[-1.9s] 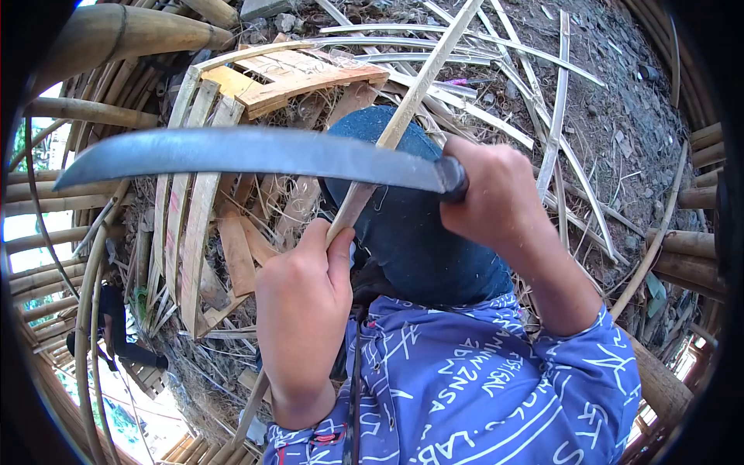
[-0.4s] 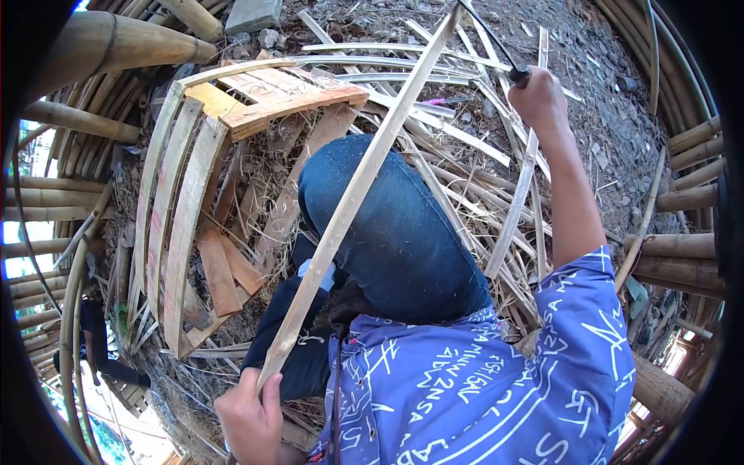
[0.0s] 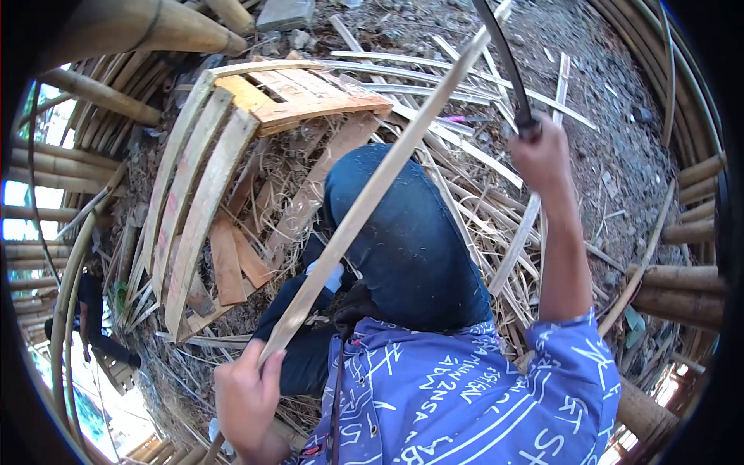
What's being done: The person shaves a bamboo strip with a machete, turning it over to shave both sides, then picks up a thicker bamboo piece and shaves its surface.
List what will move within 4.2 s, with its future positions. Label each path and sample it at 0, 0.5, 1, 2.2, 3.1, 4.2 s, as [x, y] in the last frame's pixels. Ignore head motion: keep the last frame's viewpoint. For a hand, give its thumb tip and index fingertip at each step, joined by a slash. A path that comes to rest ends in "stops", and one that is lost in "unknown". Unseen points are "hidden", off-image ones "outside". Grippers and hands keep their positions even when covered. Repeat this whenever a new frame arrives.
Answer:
long steel machete: [502, 49] [307, 165] [296, 194] [304, 181] [372, 74] [522, 83]
long flat bamboo strip: [346, 232] [364, 226] [365, 239] [365, 226] [355, 250] [345, 272]
left hand: [272, 343]/[261, 361] [327, 271]/[326, 272] [338, 276]/[337, 272] [345, 260]/[328, 280] [317, 321]/[300, 337] [278, 395]/[273, 395]
right hand: [521, 133]/[516, 129] [448, 240]/[453, 226] [445, 232]/[455, 211] [448, 218]/[457, 199] [491, 139]/[495, 139] [538, 139]/[541, 141]

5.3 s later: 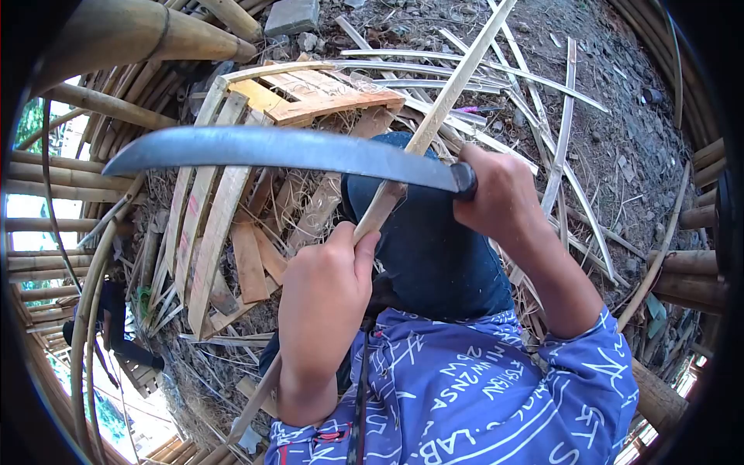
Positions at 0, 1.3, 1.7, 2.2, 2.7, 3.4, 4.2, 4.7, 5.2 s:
long steel machete: [320, 152] [317, 157] [428, 79] [473, 66] [356, 145] [356, 135] [374, 127] [457, 69] [537, 59]
long flat bamboo strip: [389, 195] [382, 200] [376, 217] [375, 222] [424, 200] [423, 195] [407, 233] [400, 260] [409, 264]
left hand: [370, 230]/[351, 256] [365, 242]/[347, 243] [356, 262]/[335, 280] [351, 273]/[338, 283] [414, 221]/[401, 251] [409, 226]/[391, 252] [376, 285]/[364, 304] [348, 338]/[334, 362] [324, 363]/[318, 375]
right hand: [466, 187]/[473, 168] [462, 179]/[467, 163] [495, 129]/[497, 124] [504, 145]/[507, 142] [480, 192]/[489, 184] [491, 167]/[496, 151] [501, 160]/[506, 145] [529, 119]/[533, 113] [557, 129]/[552, 118]

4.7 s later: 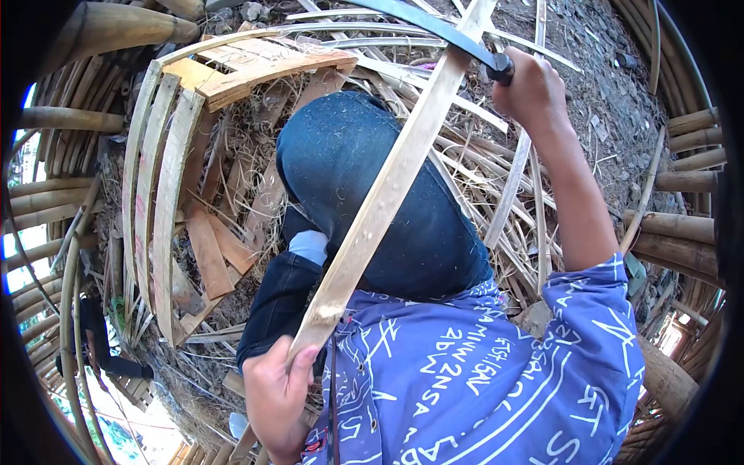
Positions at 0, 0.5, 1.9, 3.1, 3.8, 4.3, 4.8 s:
long steel machete: [416, 17] [511, 8] [531, 15] outside outside outside outside
long flat bamboo strip: [360, 242] [372, 245] [329, 223] [337, 213] [267, 214] [290, 181] [338, 220]
left hand: [313, 341]/[303, 367] [293, 369]/[290, 381] [266, 366]/[257, 376] [281, 351]/[272, 369] [251, 366]/[256, 378] [246, 326]/[242, 342] [278, 347]/[261, 366]
right hand: [504, 71]/[508, 66] [535, 84]/[528, 72] [535, 106]/[539, 109] [506, 48]/[507, 45] [550, 65]/[553, 65] [483, 98]/[481, 88] [491, 69]/[494, 69]

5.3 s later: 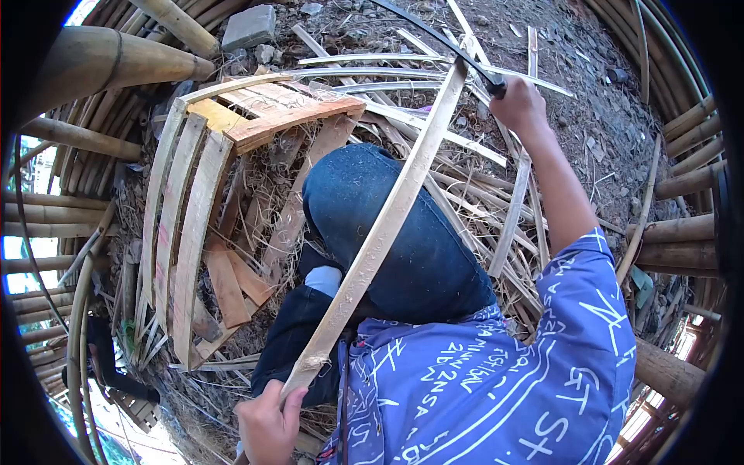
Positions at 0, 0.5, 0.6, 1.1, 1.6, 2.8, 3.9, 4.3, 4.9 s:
long steel machete: [436, 35] [420, 34] [518, 78] [514, 41] [301, 122] [469, 140] [418, 20] [478, 15] [281, 200]
long flat bamboo strip: [360, 273] [359, 270] [354, 281] [290, 229] [325, 231] [320, 234] [337, 246] [330, 231] [335, 211]
left hand: [294, 389]/[282, 401] [291, 397]/[282, 404] [273, 408]/[267, 413] [252, 341]/[244, 362] [303, 298]/[285, 323] [289, 331]/[275, 353] [284, 394]/[284, 390] [272, 391]/[271, 392] [308, 312]/[297, 326]
right hand: [500, 94]/[504, 90] [501, 84]/[506, 82] [518, 86]/[525, 88] [496, 145]/[500, 145] [438, 167]/[443, 154] [461, 147]/[462, 143] [497, 80]/[498, 78] [515, 105]/[510, 102] [435, 207]/[436, 181]

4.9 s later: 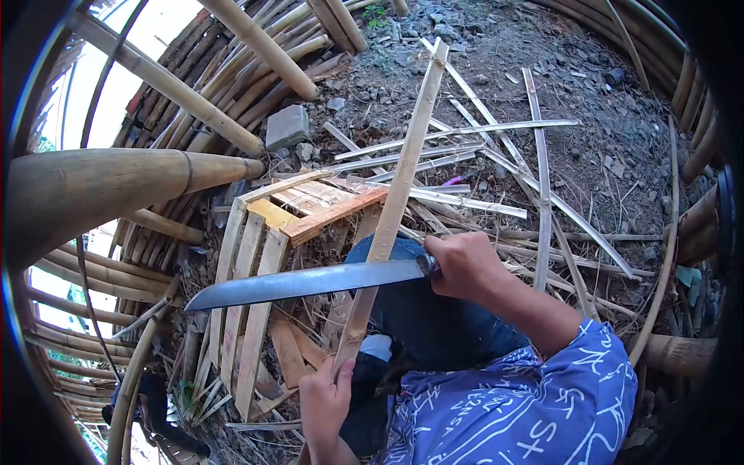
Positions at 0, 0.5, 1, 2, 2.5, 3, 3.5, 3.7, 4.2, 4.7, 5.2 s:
long steel machete: [325, 279] [334, 267] [405, 112] [330, 272] [408, 132] [319, 265] [327, 263] [363, 171] [443, 116] [461, 128] [452, 146]
long flat bamboo strip: [367, 285] [366, 296] [367, 313] [390, 293] [400, 299] [398, 282] [395, 283] [397, 277] [395, 289] [375, 264] [387, 305]
left hand: [349, 358]/[342, 371] [350, 367]/[340, 385] [338, 421]/[334, 430] [382, 321]/[371, 339] [385, 334]/[374, 351] [392, 298]/[380, 315] [390, 299]/[379, 316] [386, 308]/[376, 325] [380, 323]/[380, 345] [381, 307]/[363, 301] [519, 427]/[517, 398]
right hand: [441, 272]/[438, 252] [440, 244]/[443, 227] [486, 157]/[487, 153] [445, 267]/[449, 252] [478, 204]/[480, 203] [438, 274]/[443, 259] [438, 257]/[441, 239] [459, 203]/[465, 199] [471, 188]/[475, 185] [417, 181]/[431, 186] [420, 179]/[431, 186]

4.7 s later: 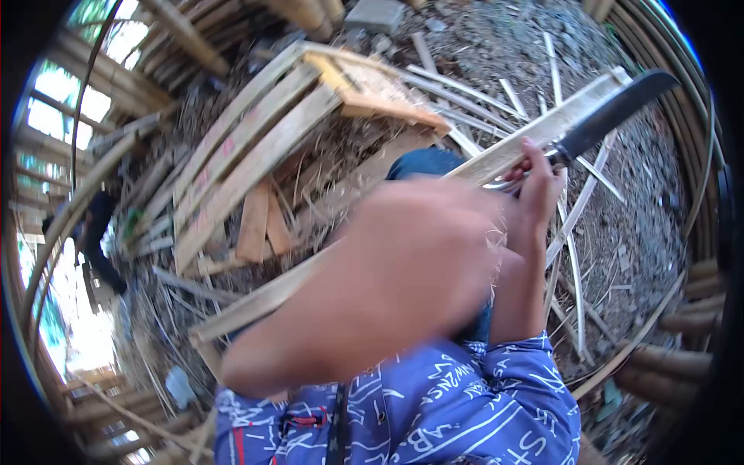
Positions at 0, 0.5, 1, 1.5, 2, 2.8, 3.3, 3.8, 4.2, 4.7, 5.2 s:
long steel machete: [593, 128] [578, 134] [586, 136] [560, 120] [419, 124] [402, 136] [409, 102] [535, 82] [539, 198] [396, 158] [477, 92]
long flat bamboo strip: [459, 178] [405, 226] [427, 205] [439, 203] [450, 205] [445, 205] [390, 204] [371, 209] [392, 190] [426, 217] [419, 224]
left hand: [484, 227]/[460, 208] [511, 423]/[527, 392] [394, 253]/[369, 208] [418, 252]/[382, 225] [401, 240]/[391, 215] [392, 254]/[387, 234] [344, 268]/[335, 236] [307, 303]/[304, 289] [324, 276]/[323, 259] [369, 262]/[362, 250] [346, 282]/[348, 265]
right hand: [525, 134]/[533, 149] [527, 135]/[531, 148] [525, 139]/[528, 154] [511, 210]/[519, 222] [490, 230]/[497, 220] [508, 200]/[518, 190] [500, 166]/[514, 155] [559, 149]/[558, 147] [530, 195]/[533, 196] [494, 225]/[508, 211] [537, 177]/[543, 175]

